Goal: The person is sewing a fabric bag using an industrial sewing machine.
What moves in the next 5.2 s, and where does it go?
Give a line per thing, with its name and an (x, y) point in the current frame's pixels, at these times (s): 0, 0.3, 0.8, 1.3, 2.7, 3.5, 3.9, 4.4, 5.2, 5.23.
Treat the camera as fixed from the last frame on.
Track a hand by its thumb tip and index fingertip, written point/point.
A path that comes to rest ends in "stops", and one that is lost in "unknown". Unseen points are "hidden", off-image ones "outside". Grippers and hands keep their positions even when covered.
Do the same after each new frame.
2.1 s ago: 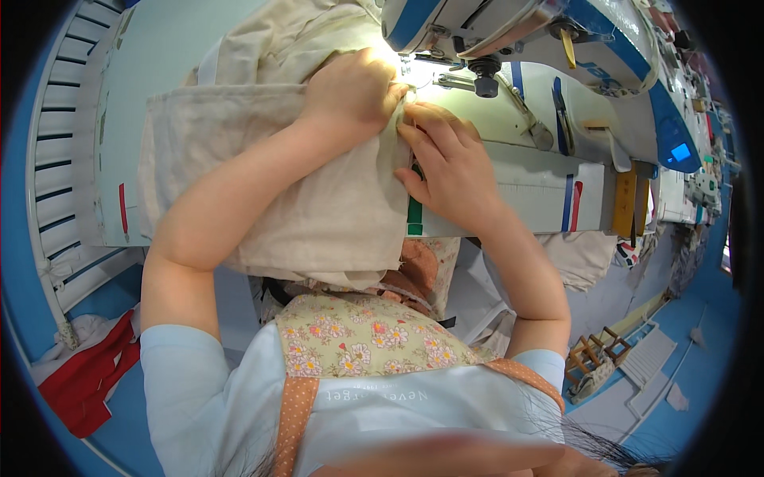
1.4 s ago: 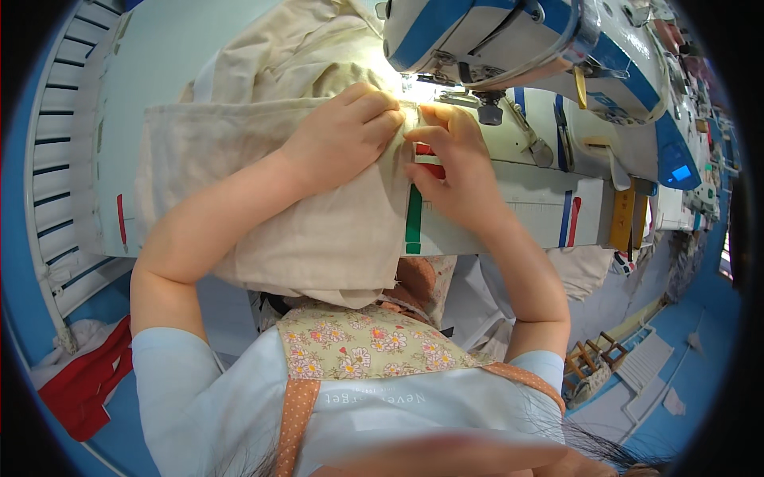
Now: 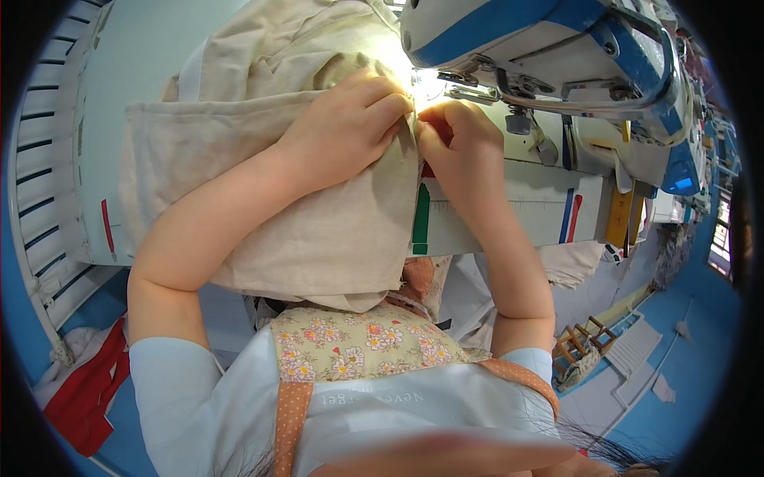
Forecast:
beige fabric bag: (286, 145) (286, 143) (286, 145) (286, 147) (283, 159) (281, 159) stops
left hand: (393, 128)/(408, 111) (394, 124)/(400, 110) (396, 131)/(415, 112) (389, 134)/(421, 117) (394, 171)/(422, 109) (395, 150)/(418, 111) (403, 174)/(414, 109) (394, 162)/(413, 115) stops
right hand: (418, 128)/(428, 117) (410, 123)/(433, 120) (436, 113)/(438, 118) (432, 107)/(438, 111) (419, 191)/(426, 163) (416, 199)/(421, 170) (416, 219)/(422, 187) (405, 232)/(405, 204) (408, 242)/(401, 211) (413, 242)/(403, 211)

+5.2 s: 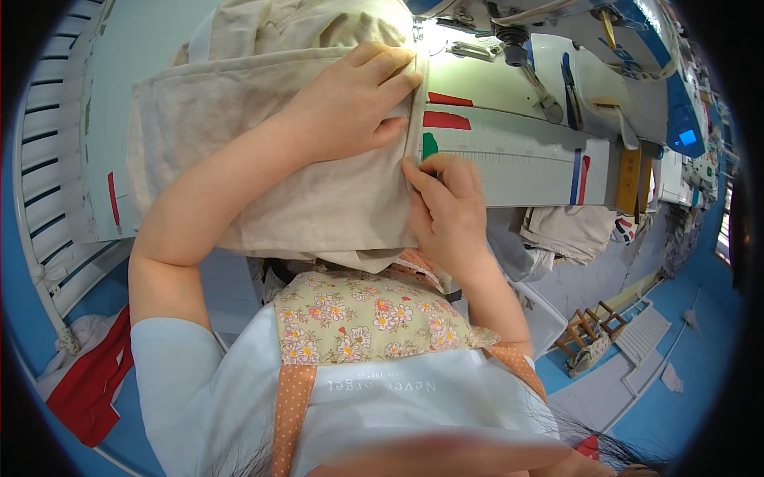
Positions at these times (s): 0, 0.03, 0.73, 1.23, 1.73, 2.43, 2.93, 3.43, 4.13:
beige fabric bag: (284, 122) (283, 122) (284, 112) (281, 112) (281, 112) (288, 94) (286, 96) (278, 98) (274, 104)
left hand: (396, 116)/(417, 76) (395, 116)/(416, 76) (390, 114)/(421, 68) (389, 116)/(419, 69) (393, 111)/(422, 66) (391, 90)/(424, 59) (385, 86)/(415, 64) (303, 133)/(309, 120) (310, 152)/(306, 136)
right hand: (417, 200)/(408, 166) (422, 199)/(410, 165) (415, 192)/(410, 177) (416, 195)/(411, 177) (420, 191)/(412, 172) (424, 160)/(419, 140) (426, 148)/(416, 127) (420, 178)/(416, 138) (393, 202)/(393, 201)

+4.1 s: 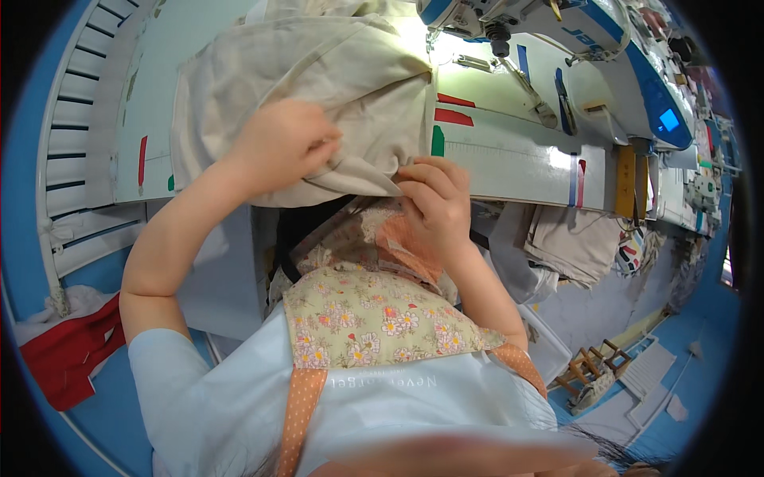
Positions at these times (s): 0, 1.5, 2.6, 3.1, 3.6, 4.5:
beige fabric bag: (308, 93) (313, 107) (316, 108) (315, 110) (313, 110) (307, 115)
left hand: (334, 136)/(332, 123) (373, 169)/(388, 165) (388, 166)/(410, 160) (387, 173)/(411, 164) (387, 174)/(415, 162) (386, 188)/(402, 178)
right hand: (403, 195)/(403, 189) (421, 208)/(421, 198) (433, 207)/(433, 200) (429, 213)/(431, 202) (440, 185)/(446, 169) (424, 180)/(430, 175)

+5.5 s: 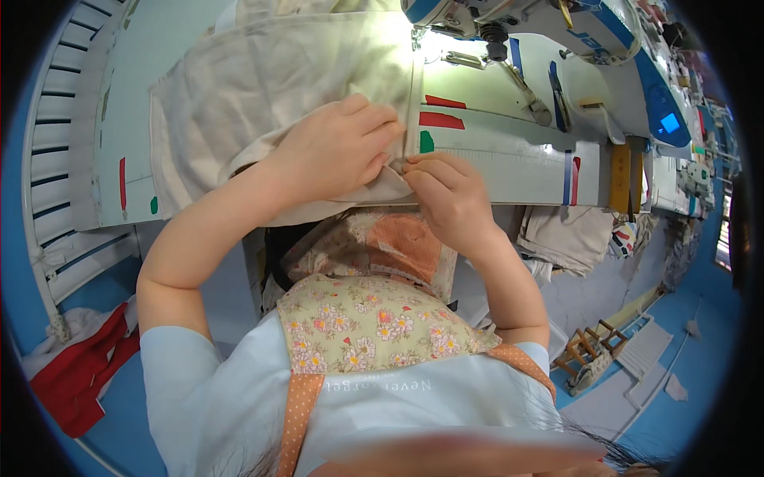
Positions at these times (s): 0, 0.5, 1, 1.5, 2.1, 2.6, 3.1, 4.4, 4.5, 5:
beige fabric bag: (286, 103) (290, 98) (293, 94) (299, 80) (298, 63) (292, 60) (291, 55) (289, 40) (285, 34) (285, 26)
left hand: (374, 156)/(400, 132) (374, 155)/(409, 125) (377, 160)/(413, 136) (378, 138)/(415, 117) (382, 142)/(411, 114) (373, 153)/(412, 117) (372, 149)/(418, 115) (381, 112)/(417, 90) (380, 111)/(417, 89) (374, 95)/(415, 73)
right hand: (419, 190)/(409, 177) (418, 196)/(411, 182) (420, 200)/(417, 186) (422, 183)/(416, 165) (421, 158)/(416, 139) (423, 165)/(416, 143) (419, 156)/(418, 140) (421, 128)/(415, 111) (421, 125)/(415, 108) (425, 107)/(417, 94)

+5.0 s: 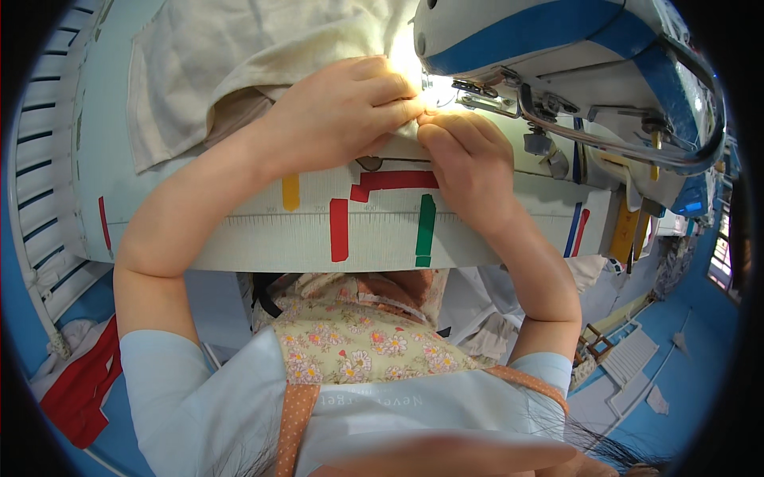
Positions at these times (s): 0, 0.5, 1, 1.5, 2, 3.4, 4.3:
beige fabric bag: (263, 45) (260, 41) (258, 40) (280, 28) (263, 14) (282, 155) (281, 166)
left hand: (371, 131)/(422, 111) (384, 103)/(422, 87) (393, 110)/(409, 89) (191, 42)/(191, 35) (273, 139)/(271, 122) (196, 98)/(201, 80) (236, 49)/(254, 24)
right hand: (430, 152)/(422, 139) (437, 130)/(423, 113) (431, 120)/(426, 111) (402, 136)/(410, 105) (318, 89)/(346, 38) (351, 270)/(363, 272) (352, 279)/(357, 278)

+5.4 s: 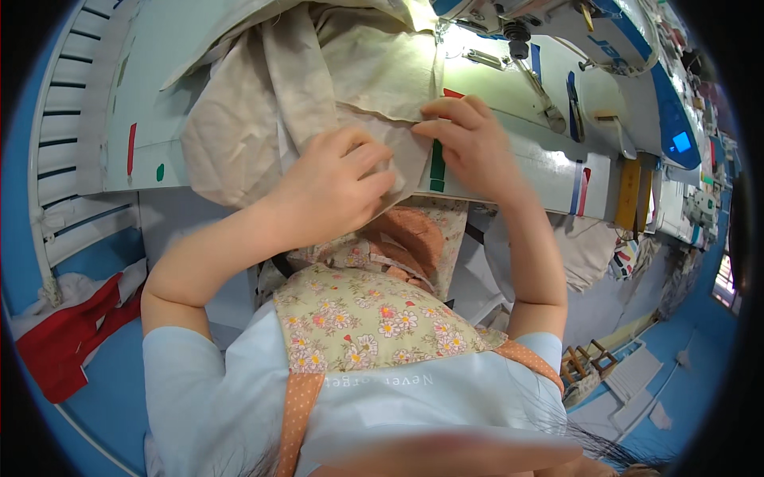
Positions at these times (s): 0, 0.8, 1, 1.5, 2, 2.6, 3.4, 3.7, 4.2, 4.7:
beige fabric bag: (310, 93) (310, 102) (309, 105) (310, 109) (306, 106) (308, 106) (310, 104) (310, 100) (317, 89) (323, 87)
left hand: (374, 201)/(386, 180) (362, 226)/(361, 217) (367, 226)/(373, 198) (363, 220)/(376, 187) (370, 226)/(380, 216) (375, 226)/(381, 218) (375, 223)/(380, 221) (377, 215)/(385, 212) (390, 133)/(416, 113) (392, 122)/(422, 104)
right hand: (446, 141)/(420, 130) (432, 125)/(428, 117) (428, 126)/(428, 117) (429, 123)/(428, 116) (427, 126)/(429, 119) (435, 126)/(423, 120) (418, 160)/(409, 131) (413, 167)/(407, 141) (426, 170)/(420, 150) (427, 174)/(423, 153)

